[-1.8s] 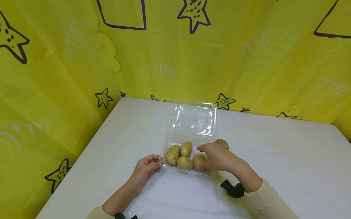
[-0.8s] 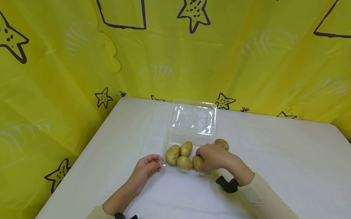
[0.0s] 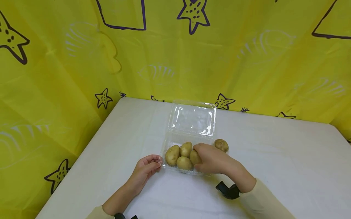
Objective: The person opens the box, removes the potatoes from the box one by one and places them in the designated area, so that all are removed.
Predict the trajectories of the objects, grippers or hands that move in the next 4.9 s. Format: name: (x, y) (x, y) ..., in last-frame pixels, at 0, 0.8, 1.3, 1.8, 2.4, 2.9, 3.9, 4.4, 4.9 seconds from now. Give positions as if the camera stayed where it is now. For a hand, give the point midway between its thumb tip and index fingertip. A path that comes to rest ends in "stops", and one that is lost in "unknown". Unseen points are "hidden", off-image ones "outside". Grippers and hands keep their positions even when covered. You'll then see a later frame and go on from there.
oval yellow potato: (196, 157) (206, 146) (217, 144) (229, 141) (237, 142) (237, 146) (235, 148) stops
right hand: (200, 163) (206, 148) (217, 144) (229, 141) (237, 141) (237, 145) (235, 149) stops

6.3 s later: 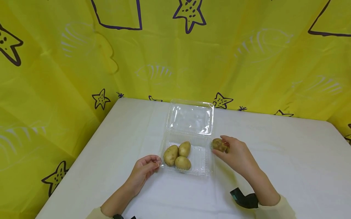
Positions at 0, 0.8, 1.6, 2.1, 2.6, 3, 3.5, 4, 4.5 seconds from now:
right hand: (220, 144) (198, 149) (189, 148) (188, 152) (186, 151) (186, 149) stops

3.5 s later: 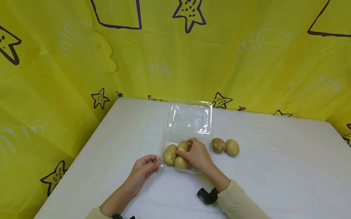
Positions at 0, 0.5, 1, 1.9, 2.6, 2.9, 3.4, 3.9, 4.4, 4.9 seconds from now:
elongated yellow potato: (183, 148) (181, 148) (181, 147) (186, 144) (197, 142) (204, 140) (213, 139) (224, 138) (236, 139) (239, 142)
right hand: (184, 148) (184, 149) (183, 148) (189, 145) (199, 142) (207, 140) (217, 139) (227, 138) (239, 137) (243, 140)

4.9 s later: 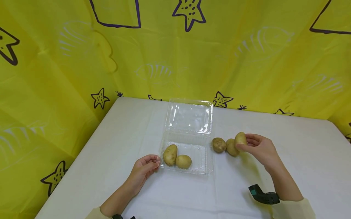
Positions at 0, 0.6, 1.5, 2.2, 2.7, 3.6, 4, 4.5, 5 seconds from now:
elongated yellow potato: (240, 141) (247, 143) (247, 146) stops
right hand: (244, 140) (250, 141) (249, 146) (249, 148) (249, 148) (253, 141) (234, 142) (217, 148) (200, 152)

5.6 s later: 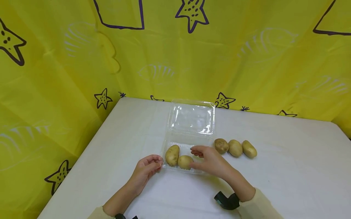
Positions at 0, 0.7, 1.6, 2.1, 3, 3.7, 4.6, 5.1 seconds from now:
round yellow potato: (185, 162) (186, 162) (187, 156) (194, 153) (213, 154) (224, 157) (226, 162) (226, 161)
right hand: (192, 158) (187, 164) (188, 158) (195, 153) (213, 153) (228, 157) (228, 162) (227, 163)

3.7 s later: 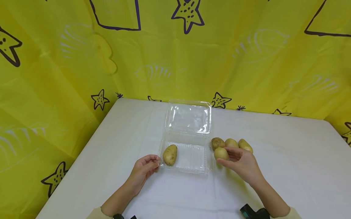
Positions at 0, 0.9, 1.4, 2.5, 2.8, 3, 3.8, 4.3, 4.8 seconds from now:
right hand: (225, 155) (225, 160) (224, 161) (223, 153) (218, 150) (212, 152) (194, 151) (187, 153) (184, 155)

